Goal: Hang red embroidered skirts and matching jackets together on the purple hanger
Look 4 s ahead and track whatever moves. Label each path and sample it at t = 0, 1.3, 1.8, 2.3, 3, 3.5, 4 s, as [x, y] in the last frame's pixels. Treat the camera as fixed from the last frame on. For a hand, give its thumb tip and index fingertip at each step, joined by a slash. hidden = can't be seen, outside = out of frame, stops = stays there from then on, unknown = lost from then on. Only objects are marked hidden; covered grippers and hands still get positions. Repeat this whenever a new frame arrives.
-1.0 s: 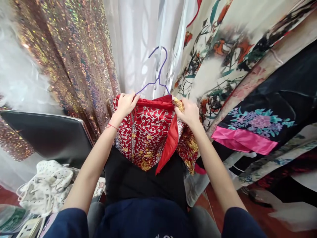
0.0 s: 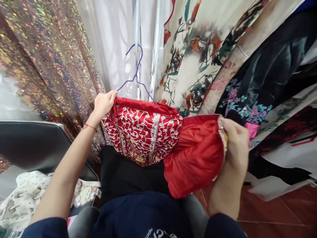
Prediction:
red and gold embroidered jacket: [196, 153] [157, 179] [142, 179] [110, 164] [111, 165] [94, 162] [121, 141]
red embroidered skirt: [141, 131] [138, 117] stops
left hand: [115, 93]/[116, 99] [148, 159]/[148, 155] [121, 172]/[113, 176] unknown
right hand: [225, 118]/[227, 133] [150, 150]/[149, 143] [164, 130]/[165, 124] [139, 153]/[143, 141] [147, 149]/[150, 153] [131, 145]/[130, 135] [129, 112]/[131, 102]

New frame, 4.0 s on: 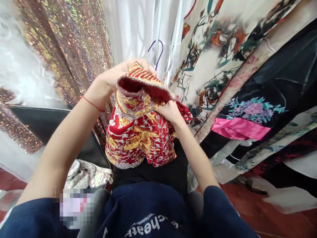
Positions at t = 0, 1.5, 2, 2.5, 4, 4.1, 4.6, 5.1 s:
red and gold embroidered jacket: [141, 126] [76, 100] [63, 127] [68, 121] stops
red embroidered skirt: [183, 114] [183, 114] [183, 114] [151, 122] [156, 123] [155, 123] [161, 122] [156, 123]
purple wire hanger: [158, 61] [158, 61] [158, 61] [158, 61] [159, 72] stops
right hand: [146, 103]/[148, 94] [104, 104]/[100, 102] [92, 126]/[75, 118] [122, 117]/[120, 114] [180, 118]/[179, 120] [173, 121]/[173, 122] [141, 111]/[138, 107] [169, 114]/[171, 119]

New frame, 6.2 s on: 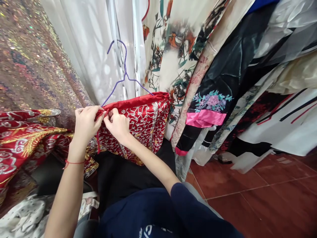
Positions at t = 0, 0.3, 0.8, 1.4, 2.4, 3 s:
red embroidered skirt: [139, 126] [138, 126] [137, 128] [136, 130] [134, 133] [136, 140]
purple wire hanger: [126, 76] [126, 76] [126, 77] [125, 77] [119, 78] [119, 78]
left hand: [103, 112]/[103, 113] [103, 111]/[103, 113] [103, 110]/[101, 111] [106, 115]/[101, 115] [92, 111]/[88, 115] [94, 123]/[95, 123]
right hand: [105, 115]/[109, 116] [106, 117]/[107, 123] [116, 140]/[117, 147] [122, 126]/[123, 124] [167, 97]/[168, 107] [167, 137]/[163, 121]

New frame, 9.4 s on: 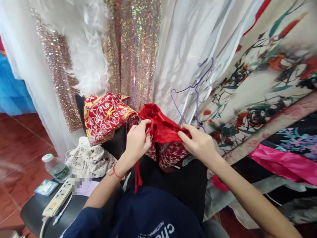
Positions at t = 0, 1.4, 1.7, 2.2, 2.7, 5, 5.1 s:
red embroidered skirt: [164, 138] [184, 142] [187, 141] [186, 137] [184, 138] [184, 135] [185, 134]
purple wire hanger: [196, 87] [196, 87] [196, 87] [196, 87] [196, 87] [204, 84] [204, 84]
left hand: [146, 132]/[151, 123] [168, 110]/[166, 114] [169, 110]/[167, 112] [169, 112]/[168, 114] [167, 109]/[168, 114] [154, 99]/[152, 103] [152, 92]/[151, 96]
right hand: [185, 133]/[179, 133] [231, 136]/[225, 138] [238, 140]/[231, 142] [231, 112]/[224, 112] [209, 110]/[211, 112] [218, 112]/[219, 112] [219, 111]/[219, 112]

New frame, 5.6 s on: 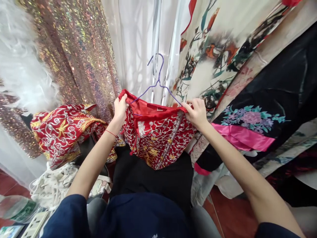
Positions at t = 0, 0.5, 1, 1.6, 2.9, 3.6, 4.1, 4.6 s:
red embroidered skirt: [158, 134] [157, 135] [154, 134] [151, 134] [153, 132] [161, 129] stops
left hand: [127, 94]/[125, 99] [123, 100]/[123, 103] [127, 110]/[130, 109] [130, 111]/[129, 103] [138, 108]/[130, 105] [140, 100]/[141, 101] [142, 102]/[141, 103] [142, 103]/[141, 104]
right hand: [184, 107]/[180, 105] [148, 130]/[146, 129] [140, 103]/[140, 103] [133, 102]/[133, 102] [146, 98]/[144, 100] [144, 116]/[141, 115] [136, 135]/[136, 135] [136, 136]/[137, 137]

